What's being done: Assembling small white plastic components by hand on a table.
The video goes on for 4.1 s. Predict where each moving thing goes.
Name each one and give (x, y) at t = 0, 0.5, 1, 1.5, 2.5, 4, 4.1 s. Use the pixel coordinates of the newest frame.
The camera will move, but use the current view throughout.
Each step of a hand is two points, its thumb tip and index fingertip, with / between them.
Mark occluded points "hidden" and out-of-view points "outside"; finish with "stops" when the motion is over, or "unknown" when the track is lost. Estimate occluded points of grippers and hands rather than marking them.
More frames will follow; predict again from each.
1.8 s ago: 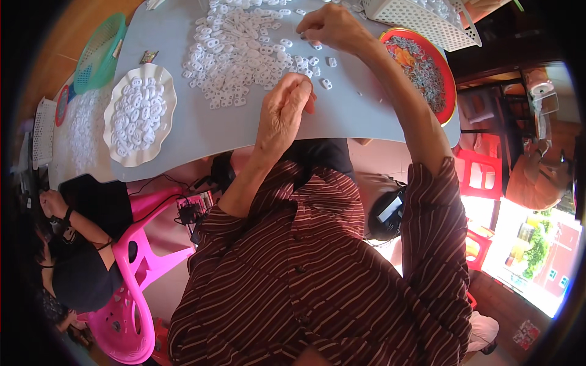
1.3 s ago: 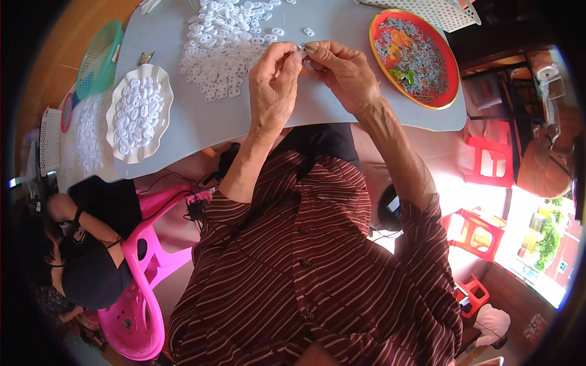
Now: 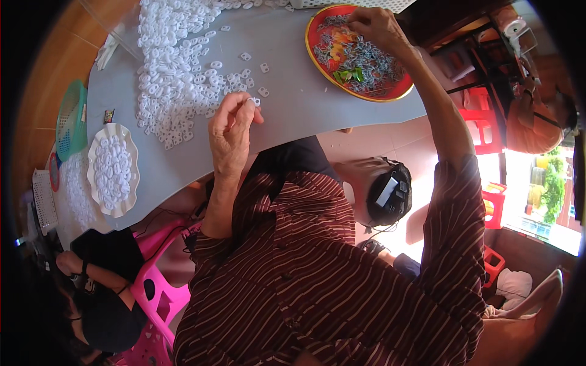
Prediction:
left hand: (249, 102)/(252, 99) (251, 104)/(253, 101) (252, 102)/(255, 104) (254, 100)/(257, 102) (256, 100)/(259, 105) (262, 106)/(263, 107) (262, 106)/(263, 107)
right hand: (354, 25)/(350, 21) (341, 29)/(341, 21) (330, 22)/(331, 25) (263, 87)/(258, 83) (264, 90)/(262, 77) (261, 95)/(263, 98) (262, 94)/(263, 98)

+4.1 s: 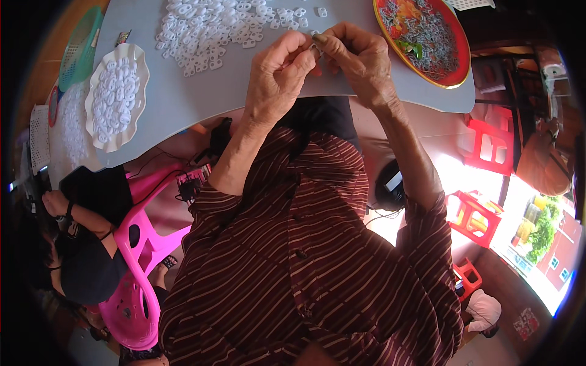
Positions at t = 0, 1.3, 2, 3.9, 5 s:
white oval plastic piece: (315, 50) (321, 45) (329, 33) (324, 34) (321, 38)
white oval plastic cover: hidden outside (320, 28) (326, 24) (322, 31)
left hand: (317, 50)/(316, 52) outside (316, 31)/(319, 21) (318, 27)/(312, 28) (312, 25)/(306, 35)
right hand: (320, 38)/(317, 43) (324, 44)/(322, 45) (340, 34)/(333, 30) (331, 39)/(333, 18) (316, 46)/(323, 25)

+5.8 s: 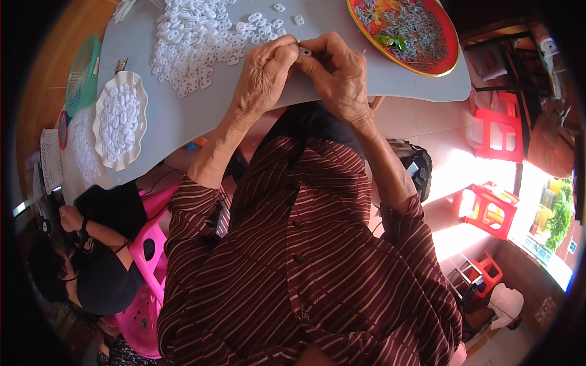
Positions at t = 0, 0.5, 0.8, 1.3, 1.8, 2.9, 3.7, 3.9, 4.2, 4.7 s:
white oval plastic piece: (305, 53) (302, 47) (300, 41) hidden hidden hidden hidden hidden hidden hidden
white oval plastic cover: (304, 50) (302, 44) (300, 38) hidden hidden hidden hidden hidden hidden hidden
white oval plastic piece: hidden hidden hidden hidden (241, 10) (287, 51) (290, 48) (283, 51) (289, 50) (293, 49)
small grey metal pin: hidden hidden hidden hidden hidden hidden hidden (331, 22) (294, 43) (292, 43)
left hand: (290, 46)/(288, 56) (293, 40)/(291, 47) (290, 38)/(290, 50) (284, 51)/(289, 71) (288, 53)/(290, 72) (281, 52)/(282, 58) (283, 50)/(284, 56) (279, 50)/(281, 58) (284, 51)/(286, 60) (289, 52)/(290, 60)
right hand: (297, 60)/(308, 50) (301, 56)/(303, 42) (308, 35)/(304, 30) outside (243, 5)/(245, 3) (389, 3)/(389, 1) (381, 9)/(386, 3) (336, 20)/(332, 13) (306, 39)/(299, 38) (304, 42)/(300, 27)

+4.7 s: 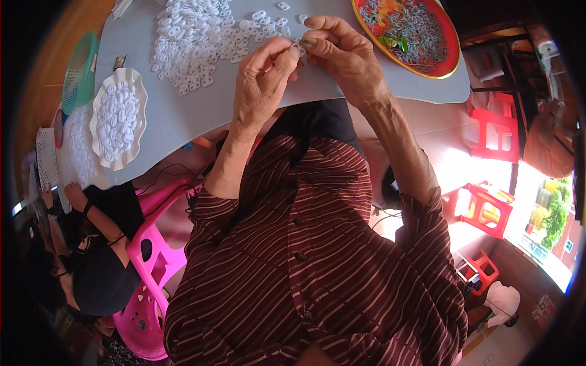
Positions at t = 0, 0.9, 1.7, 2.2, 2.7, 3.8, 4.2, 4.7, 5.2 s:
white oval plastic cover: hidden hidden hidden hidden hidden hidden (259, 14) (292, 38) (299, 41)
left hand: (295, 51)/(295, 59) (299, 53)/(300, 57) (301, 53)/(297, 59) (306, 56)/(300, 63) (303, 55)/(298, 61) (277, 32)/(277, 31) (255, 13)/(252, 9) (287, 31)/(296, 36) (295, 36)/(299, 43)
right hand: (311, 41)/(307, 26) (313, 41)/(311, 25) (313, 44)/(310, 33) (310, 47)/(309, 51) (312, 47)/(308, 49) (313, 46)/(311, 48) (309, 52)/(306, 49) (309, 53)/(311, 34) (305, 57)/(309, 35)

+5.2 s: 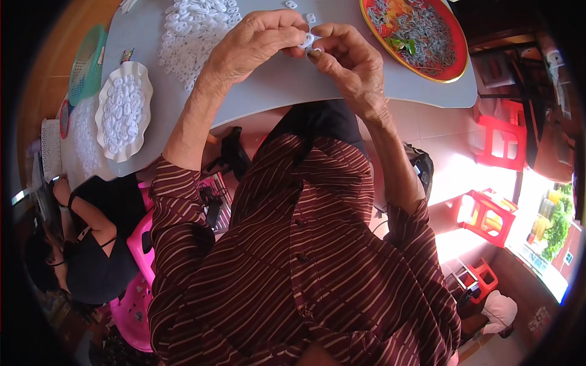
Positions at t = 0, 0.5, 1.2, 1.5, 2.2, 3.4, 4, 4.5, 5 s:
white oval plastic cover: (307, 40) (318, 40) (314, 53) (313, 56) (315, 53) hidden hidden hidden hidden
white oval plastic piece: hidden hidden hidden hidden hidden (267, 23) (277, 29) (287, 35) (299, 35)
left hand: (303, 35)/(307, 42) (312, 39)/(307, 54) (298, 53)/(295, 55) (300, 52)/(294, 58) (305, 47)/(301, 56) (278, 49)/(287, 57) (272, 27)/(282, 36) (282, 37)/(286, 40) (293, 38)/(297, 40)
right hand: (313, 56)/(317, 34) (318, 53)/(320, 33) (305, 66)/(313, 49) (305, 69)/(313, 54) (311, 62)/(314, 53) (269, 20)/(266, 15) (290, 23)/(283, 27) (302, 34)/(296, 29) (311, 37)/(301, 34)

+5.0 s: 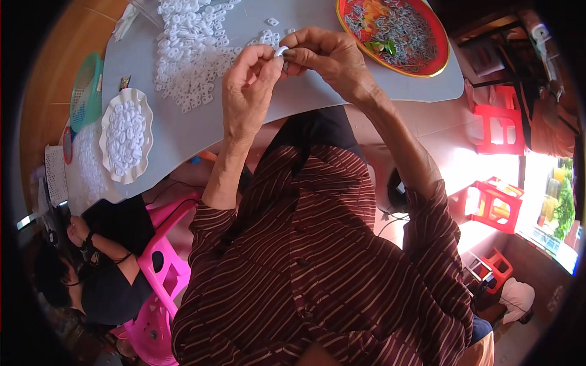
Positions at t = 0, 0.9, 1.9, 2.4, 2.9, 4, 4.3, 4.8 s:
white oval plastic piece: (280, 51) (285, 65) (292, 69) (291, 69) (292, 69) (285, 61) (281, 65) (284, 67)
left hand: (274, 54)/(279, 56) (279, 64)/(283, 68) (286, 70)/(286, 71) (285, 70)/(287, 67) (288, 69)/(290, 68) (277, 62)/(283, 66) (273, 65)/(279, 68) (277, 68)/(281, 66)
right hand: (291, 52)/(282, 49) (380, 11)/(376, 4) (376, 16)/(378, 15) (372, 14)/(377, 15) (376, 16)/(382, 17) (312, 46)/(302, 38) outside (381, 6)/(380, 3)

